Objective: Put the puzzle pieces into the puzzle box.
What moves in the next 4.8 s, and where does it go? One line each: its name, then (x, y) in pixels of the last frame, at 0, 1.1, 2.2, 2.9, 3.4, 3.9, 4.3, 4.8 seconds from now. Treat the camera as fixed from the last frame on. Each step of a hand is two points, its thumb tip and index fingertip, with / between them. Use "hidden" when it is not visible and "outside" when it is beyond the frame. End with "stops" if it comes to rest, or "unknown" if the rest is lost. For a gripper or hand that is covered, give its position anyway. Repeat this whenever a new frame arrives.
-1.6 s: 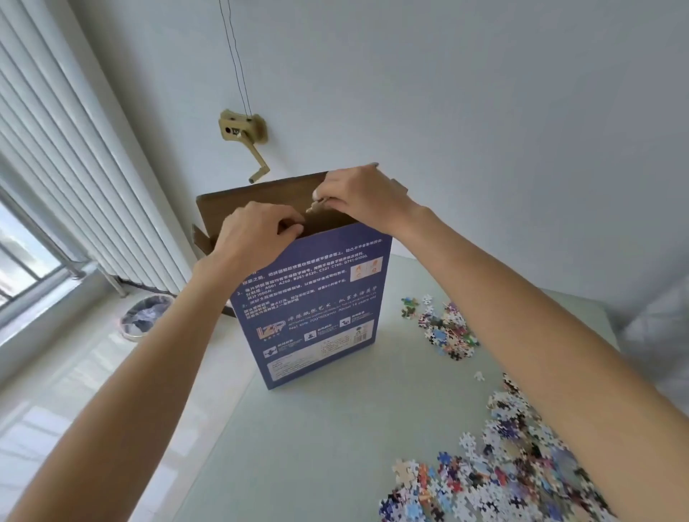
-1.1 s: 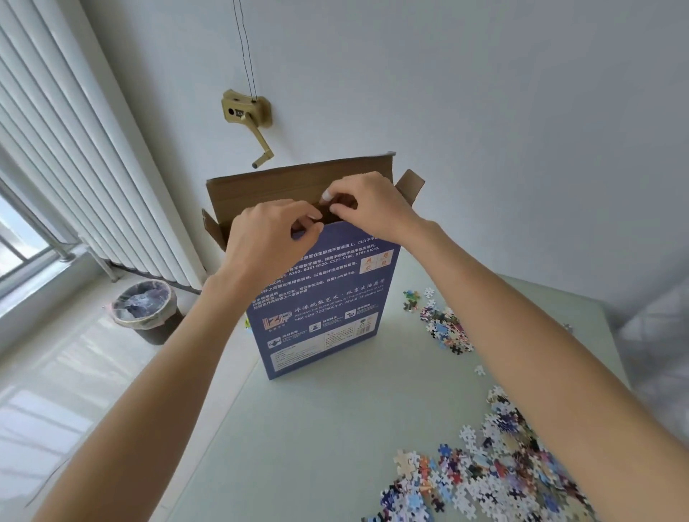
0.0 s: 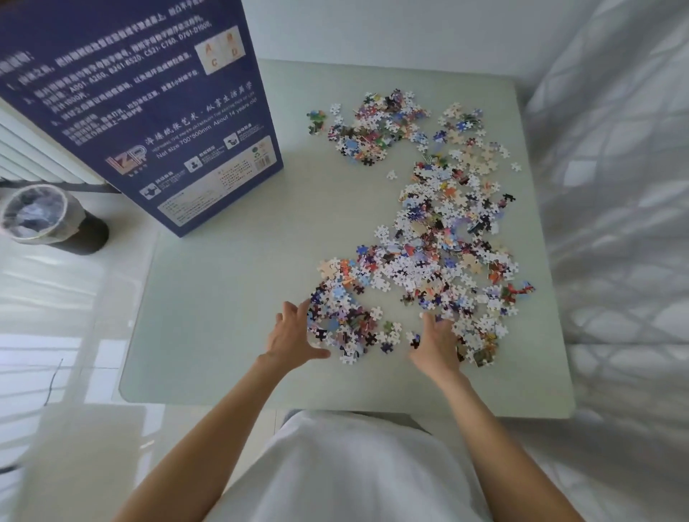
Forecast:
bunch of puzzle pieces: (326, 310) (335, 318) (324, 316) (318, 314) (307, 303) (282, 204) outside outside
bunch of puzzle pieces: (357, 323) (353, 315) (365, 305) (362, 310) (365, 294) (370, 219) (310, 27) outside
left hand: (332, 354)/(308, 297) (358, 347)/(322, 296) (337, 323)/(324, 305) (322, 322)/(320, 305) (316, 306)/(311, 299) (297, 206)/(294, 197) outside outside
right hand: (416, 348)/(423, 315) (350, 325)/(337, 290) (359, 306)/(364, 295) (354, 319)/(361, 299) (361, 298)/(366, 280) (362, 226)/(366, 208) (292, 44)/(290, 25) outside

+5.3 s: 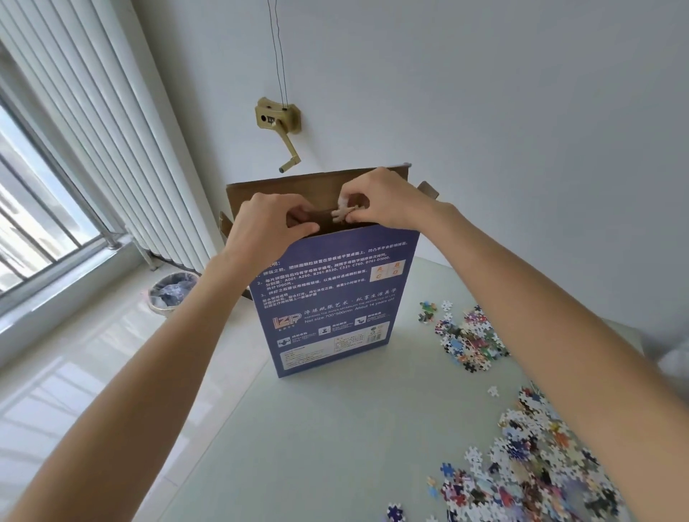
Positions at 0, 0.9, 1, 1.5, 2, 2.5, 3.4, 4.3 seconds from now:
bunch of puzzle pieces: hidden hidden hidden hidden hidden (475, 518) (470, 486) (449, 469)
bunch of puzzle pieces: hidden hidden hidden hidden hidden outside (496, 507) (517, 513)
left hand: (318, 222)/(314, 208) (414, 462)/(420, 439) (417, 497)/(415, 459) outside outside/(369, 518) outside/(472, 495) (472, 505)/(471, 474) (454, 475)/(453, 459)
right hand: (346, 217)/(342, 211) outside/(502, 521) outside outside outside outside (481, 520)/(502, 494) (506, 512)/(516, 493)

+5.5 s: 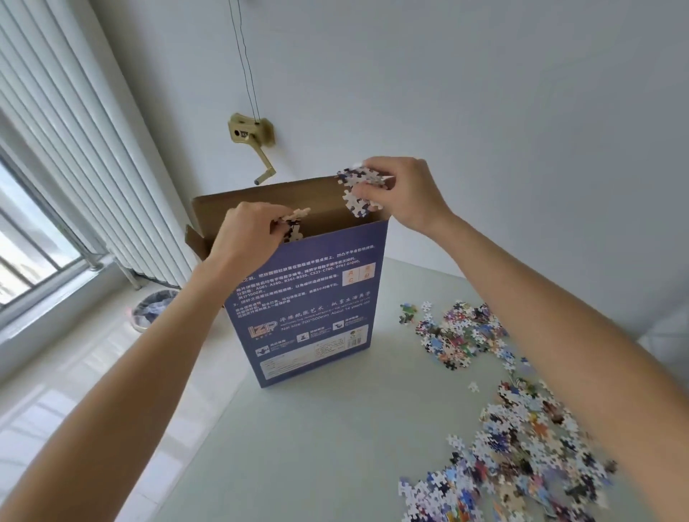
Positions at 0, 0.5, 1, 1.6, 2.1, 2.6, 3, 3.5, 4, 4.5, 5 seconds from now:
bunch of puzzle pieces: (363, 188) (315, 219) hidden hidden hidden hidden hidden hidden hidden hidden hidden
bunch of puzzle pieces: hidden hidden hidden (423, 506) (423, 506) (427, 511) (441, 509) (448, 512) (448, 514) (444, 503) (434, 501)
left hand: (280, 221)/(293, 212) (293, 234)/(297, 229) (290, 238)/(297, 233) (412, 409)/(423, 394) outside/(421, 478) outside/(428, 478) outside/(442, 465) outside/(454, 472) outside/(461, 486) outside/(455, 490) (457, 519)/(450, 493)
right hand: (354, 189)/(356, 176) (313, 226)/(306, 215) (315, 214)/(308, 212) (469, 466)/(463, 446) outside outside outside outside/(512, 504) outside/(502, 497) outside/(490, 502) outside/(490, 506)

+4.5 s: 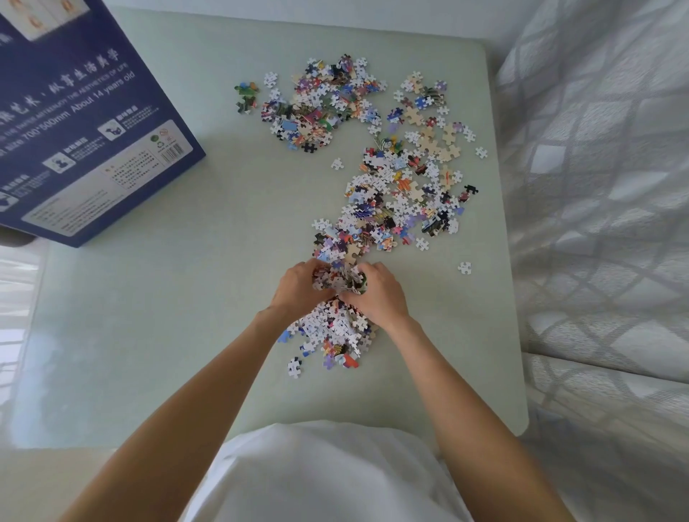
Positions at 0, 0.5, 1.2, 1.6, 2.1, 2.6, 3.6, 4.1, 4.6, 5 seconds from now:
bunch of puzzle pieces: (325, 279) (314, 281) (287, 275) (275, 275) (135, 133) outside hidden hidden hidden hidden
bunch of puzzle pieces: (354, 280) (356, 281) (356, 277) (351, 281) (294, 206) outside hidden hidden hidden hidden
bunch of puzzle pieces: hidden hidden hidden hidden hidden hidden hidden (252, 323) (289, 318) (314, 313)
bunch of puzzle pieces: hidden hidden hidden hidden hidden hidden hidden (311, 325) (374, 315) (346, 310)
left hand: (332, 290)/(326, 266) (325, 288)/(320, 271) (291, 284)/(287, 269) (272, 282)/(275, 267) (95, 142)/(92, 107) outside outside (124, 186)/(135, 159) (302, 338)/(273, 284) (325, 331)/(306, 281)
right hand: (339, 290)/(357, 264) (344, 288)/(356, 267) (352, 277)/(361, 261) (346, 281)/(349, 259) (275, 215)/(289, 184) outside outside (248, 211)/(240, 188) (366, 330)/(402, 296) (329, 331)/(357, 287)

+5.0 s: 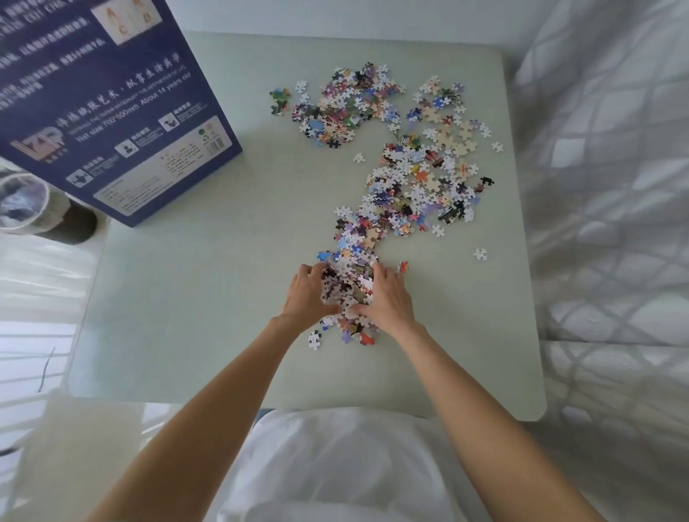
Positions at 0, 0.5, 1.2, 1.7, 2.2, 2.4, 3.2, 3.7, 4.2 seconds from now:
bunch of puzzle pieces: (333, 286) (325, 279) (281, 266) outside outside outside hidden hidden hidden
bunch of puzzle pieces: (363, 284) (365, 282) (362, 262) outside outside outside hidden hidden hidden
bunch of puzzle pieces: hidden hidden hidden hidden hidden hidden hidden (323, 264) (347, 264)
bunch of puzzle pieces: hidden hidden hidden hidden hidden hidden hidden (347, 279) (365, 284)
left hand: (343, 307)/(326, 261) (331, 287)/(327, 267) (291, 270)/(293, 258) outside outside outside outside (276, 227)/(281, 196) (359, 275)/(349, 239)
right hand: (346, 306)/(373, 267) (358, 292)/(371, 273) (355, 267)/(367, 247) (112, 4)/outside outside outside outside (357, 257)/(361, 233) (354, 308)/(373, 266)

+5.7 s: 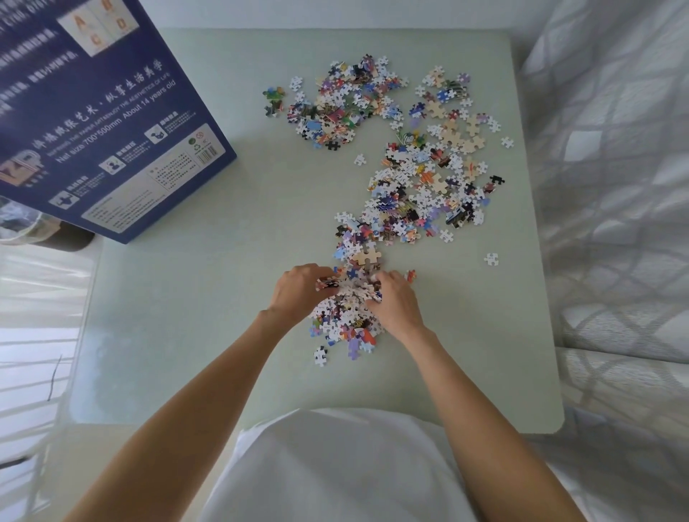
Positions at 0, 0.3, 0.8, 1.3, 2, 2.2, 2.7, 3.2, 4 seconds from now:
bunch of puzzle pieces: (329, 282) (321, 283) (241, 241) outside hidden hidden hidden hidden hidden
bunch of puzzle pieces: (369, 290) (377, 290) (348, 253) outside outside outside hidden hidden hidden
bunch of puzzle pieces: (344, 321) (344, 321) (344, 321) (344, 321) (344, 321) (344, 321) (344, 321) (344, 321) (338, 304)
left hand: (338, 286)/(335, 274) (332, 288)/(328, 277) (263, 244)/(263, 234) outside outside outside outside (258, 249)/(273, 231) (324, 328)/(318, 285)
right hand: (366, 297)/(374, 274) (368, 294)/(375, 271) (332, 265)/(343, 234) outside outside outside outside (335, 264)/(337, 252) (349, 296)/(359, 255)

